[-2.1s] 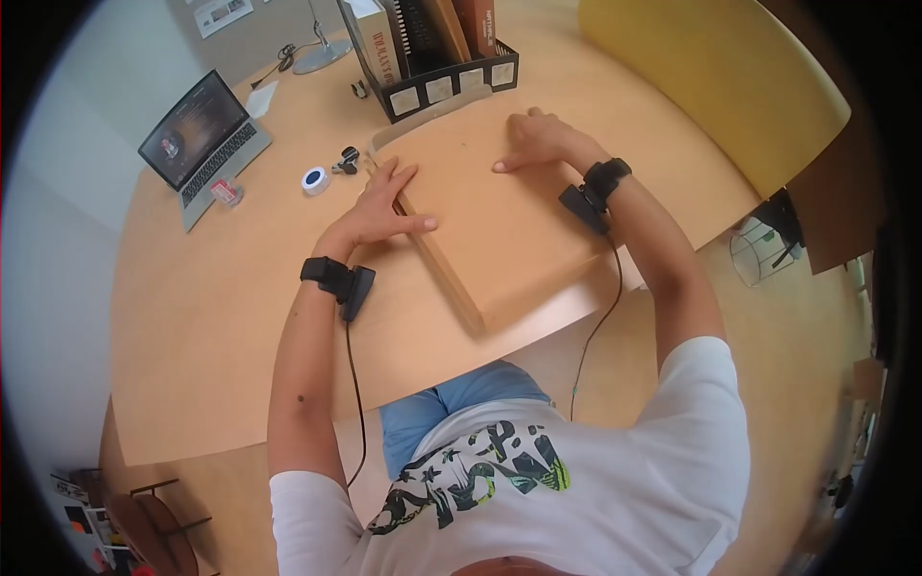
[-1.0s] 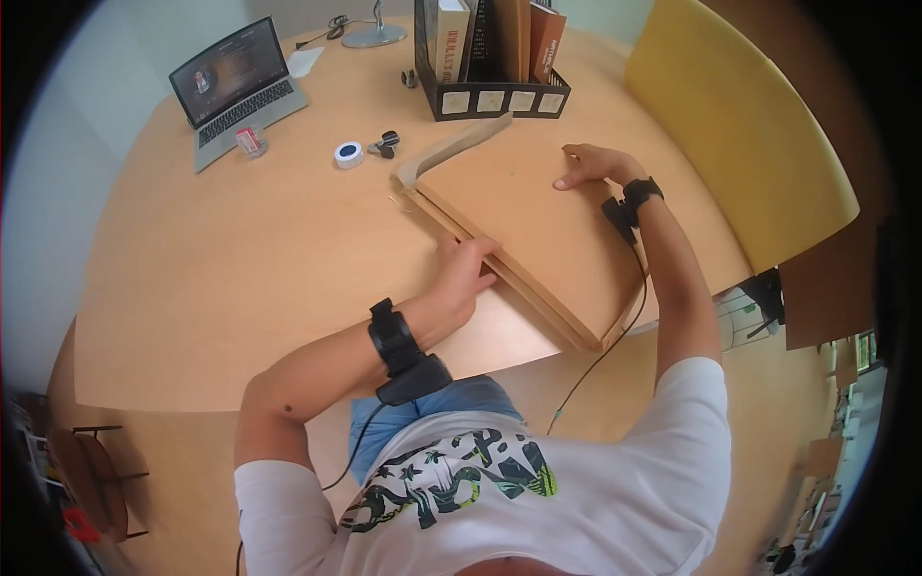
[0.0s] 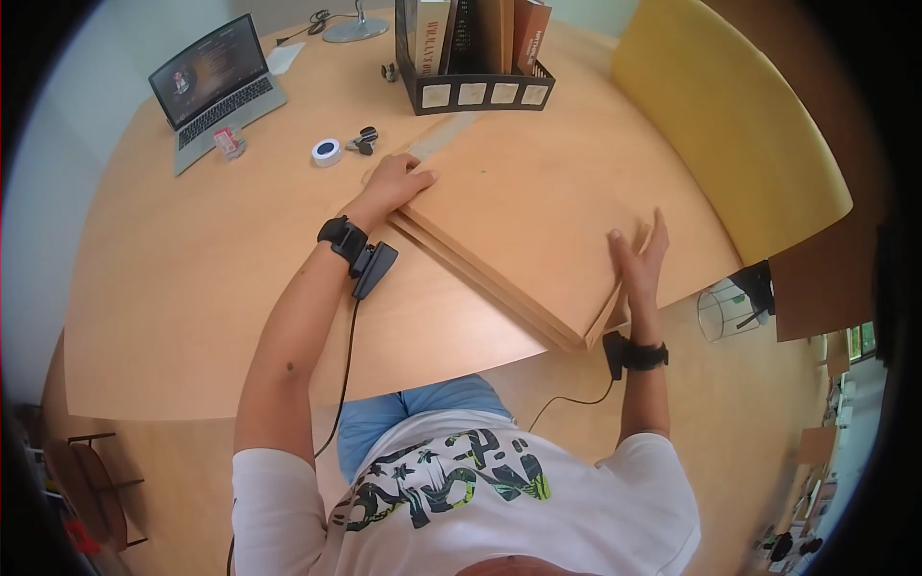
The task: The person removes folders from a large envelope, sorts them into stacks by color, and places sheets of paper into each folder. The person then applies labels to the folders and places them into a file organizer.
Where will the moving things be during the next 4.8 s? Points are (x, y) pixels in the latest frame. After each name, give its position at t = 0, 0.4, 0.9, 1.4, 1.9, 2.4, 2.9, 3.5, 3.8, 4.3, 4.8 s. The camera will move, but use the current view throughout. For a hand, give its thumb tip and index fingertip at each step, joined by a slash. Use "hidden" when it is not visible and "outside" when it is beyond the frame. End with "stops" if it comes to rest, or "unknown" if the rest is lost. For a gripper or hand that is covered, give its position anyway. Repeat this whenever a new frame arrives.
large kraft envelope with small hole: (524, 213) (524, 209) (492, 195) (479, 194) (459, 203) (479, 203) (499, 197) (512, 195) (498, 200) (466, 207) (466, 207)
large kraft envelope with button clasp: (490, 285) (496, 279) (490, 272) hidden hidden hidden hidden hidden hidden (361, 228) (361, 228)
large kraft envelope with string tie: (486, 291) (492, 286) (488, 280) hidden hidden hidden hidden hidden hidden (352, 227) (352, 227)
stack of folders with labeled green cover: hidden hidden hidden (412, 175) (416, 168) (417, 182) (419, 177) (339, 227) (280, 246) (245, 248) (232, 250)
left hand: (435, 173)/(418, 166) (429, 186)/(406, 165) (393, 203)/(398, 197) (406, 202)/(401, 191) (410, 207)/(409, 205) (428, 200)/(428, 197) (432, 196)/(436, 197) (265, 245)/(278, 229) (194, 278)/(206, 265) (178, 262)/(164, 238) (315, 261)/(288, 215)
right hand: (615, 233)/(660, 211) (610, 215)/(634, 195) (574, 169)/(584, 141) (503, 293)/(479, 211) (492, 292)/(478, 227) (532, 252)/(511, 206) (597, 159)/(598, 175) (595, 161)/(596, 167) (596, 161)/(599, 143) (508, 239)/(505, 214) (500, 230)/(505, 213)

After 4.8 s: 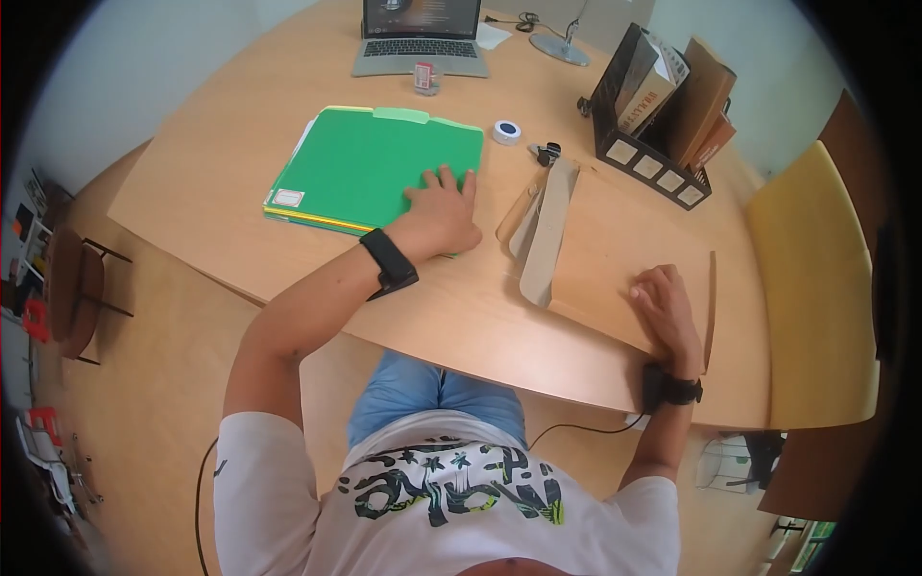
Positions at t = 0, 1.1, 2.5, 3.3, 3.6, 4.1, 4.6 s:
large kraft envelope with small hole: (622, 259) (635, 269) (726, 147) (683, 97) stops
stack of folders with labeled green cover: (377, 170) (350, 157) stops
flat brown kraft folder: (700, 98) (700, 98) (700, 98) (700, 98) (733, 120) (783, 175) (811, 319)
left hand: (470, 227)/(465, 173) (485, 296)/(518, 253) (527, 215)/(530, 205) (528, 225)/(533, 212) (527, 224)/(533, 210) stops
right hand: (635, 292)/(642, 281) (637, 359)/(650, 302) (764, 159)/(754, 163) (693, 100)/(704, 112) (691, 136)/(695, 143) (792, 189)/(784, 193) (800, 349)/(799, 353)

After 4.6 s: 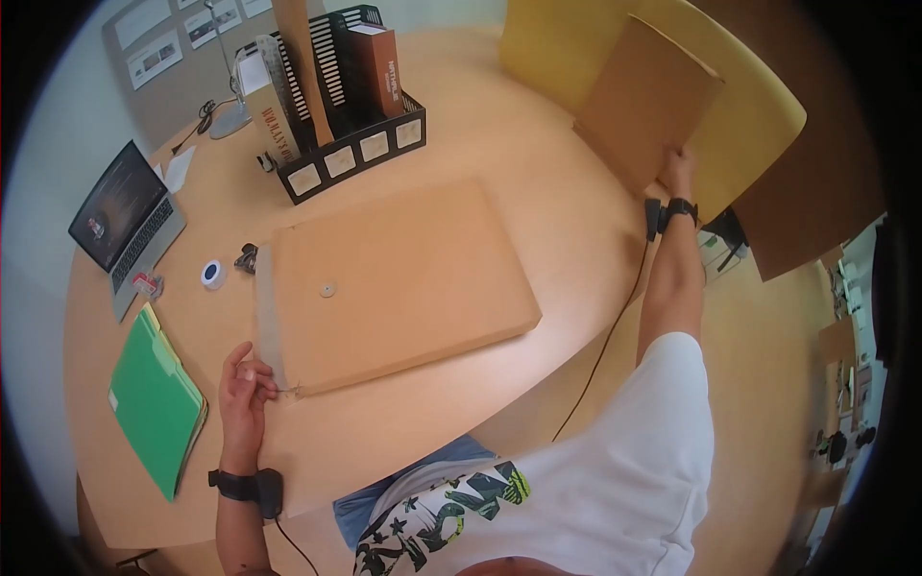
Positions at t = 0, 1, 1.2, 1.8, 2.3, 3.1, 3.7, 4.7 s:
large kraft envelope with small hole: (303, 69) (303, 69) (302, 58) (296, 63) (306, 23) (342, 27) (317, 58) (278, 85)
left hand: (249, 368)/(249, 346) (253, 372)/(250, 347) (252, 375)/(251, 348) (254, 377)/(255, 352) (254, 379)/(256, 353) (255, 378)/(258, 353) (280, 343)/(283, 325) (286, 321)/(293, 312)
right hand: (664, 137)/(666, 140) (331, 106)/(368, 83) (304, 110)/(328, 106) (318, 117)/(335, 116) (327, 64)/(346, 69) (389, 22)/(415, 26) (362, 50)/(384, 55) (336, 113)/(354, 117)

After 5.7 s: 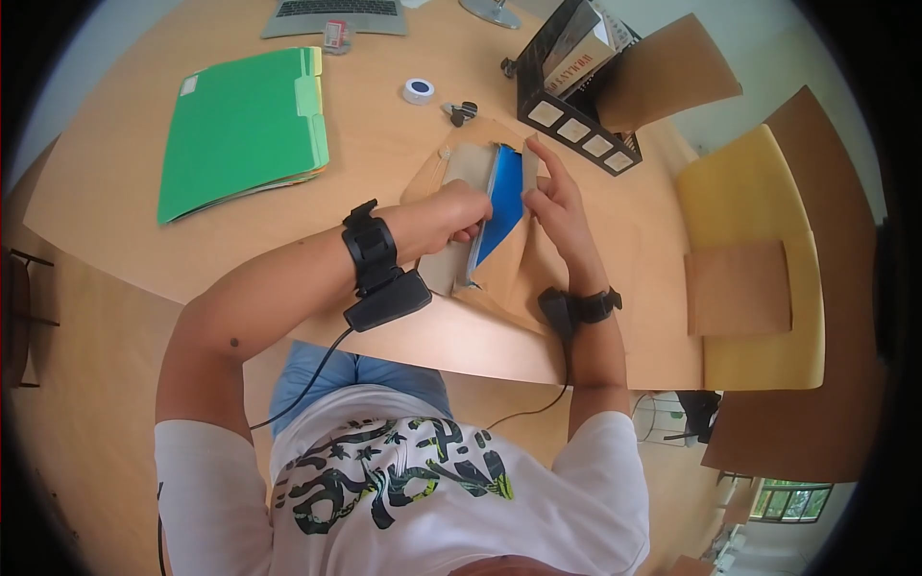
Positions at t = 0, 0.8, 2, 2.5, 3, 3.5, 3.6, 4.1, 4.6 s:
large kraft envelope with button clasp: (545, 259) (577, 257) (577, 259) (590, 256) (581, 295) stops
stack of folders with blue cover: (503, 202) (492, 172) (435, 195) (409, 154) (256, 101) (279, 34) (348, 34) (348, 19) (215, 126)
left hand: (487, 213)/(487, 218) (497, 226)/(495, 218) (413, 197)/(418, 177) (331, 138)/(328, 99) (133, 128)/(148, 104) (210, 6)/(226, 18) outside (224, 66)/(254, 66) (147, 156)/(147, 158)
right hand: (529, 196)/(531, 143) (636, 186)/(630, 173) (632, 253)/(626, 261) (634, 253)/(627, 260) (655, 252)/(658, 251) (385, 100)/(394, 46) (410, 64)/(423, 25) (449, 14)/(446, 8) (272, 107)/(291, 97)

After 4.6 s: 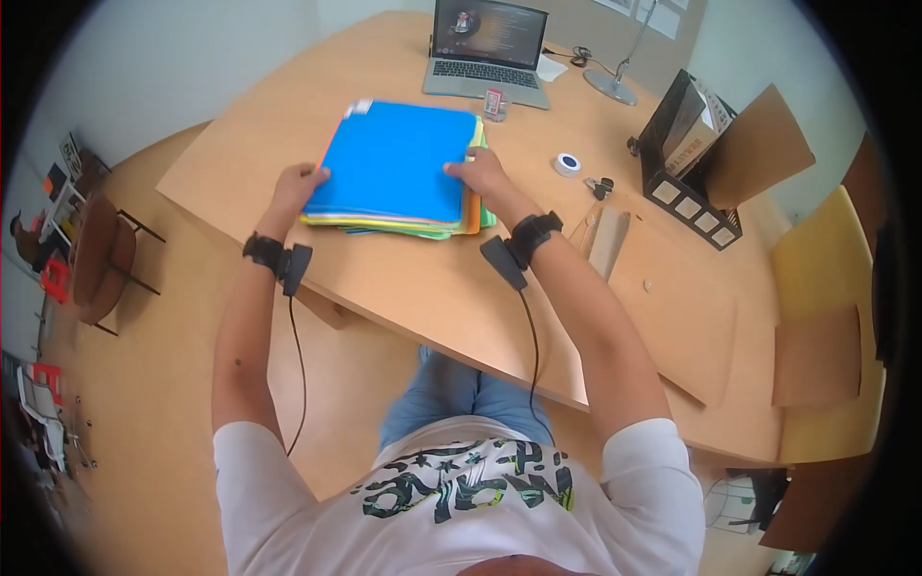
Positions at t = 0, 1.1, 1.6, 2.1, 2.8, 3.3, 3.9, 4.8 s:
large kraft envelope with button clasp: (666, 302) (666, 302) (672, 315) (801, 274) (744, 147) (736, 146) (752, 142) (745, 167)
stack of folders with blue cover: (395, 163) (377, 159) stops
left hand: (327, 171)/(321, 172) (449, 185)/(464, 148) (632, 259)/(624, 237) (634, 246)/(633, 235) (602, 266)/(605, 257) (602, 266)/(606, 257) (603, 264)/(607, 256) (576, 229)/(568, 208)
right hand: (450, 158)/(462, 152) (555, 311)/(554, 256) (673, 379)/(701, 341) (817, 303)/(815, 297) (747, 154)/(748, 155) (712, 186)/(715, 194) (727, 187)/(721, 202) (651, 337)/(666, 292)

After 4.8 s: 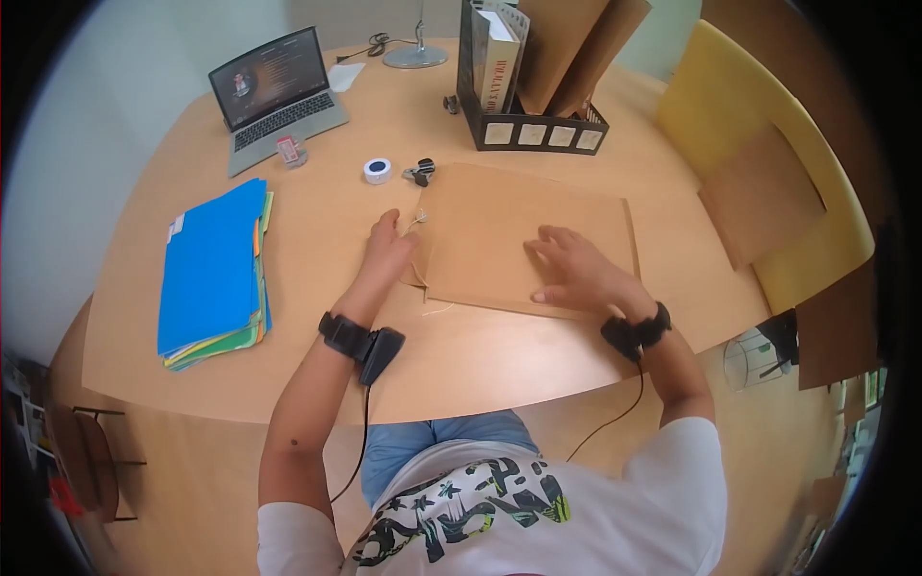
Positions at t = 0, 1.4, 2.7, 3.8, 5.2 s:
large kraft envelope with string tie: (526, 239) (539, 255) (539, 255) (568, 268) (574, 226)
left hand: (409, 233)/(395, 214) (458, 255)/(467, 258) (471, 240)/(488, 242) (504, 237)/(511, 245) (259, 242)/(270, 223)
right hand: (540, 299)/(534, 241) (510, 331)/(512, 264) (567, 311)/(549, 283) (654, 236)/(654, 249) (652, 190)/(662, 195)

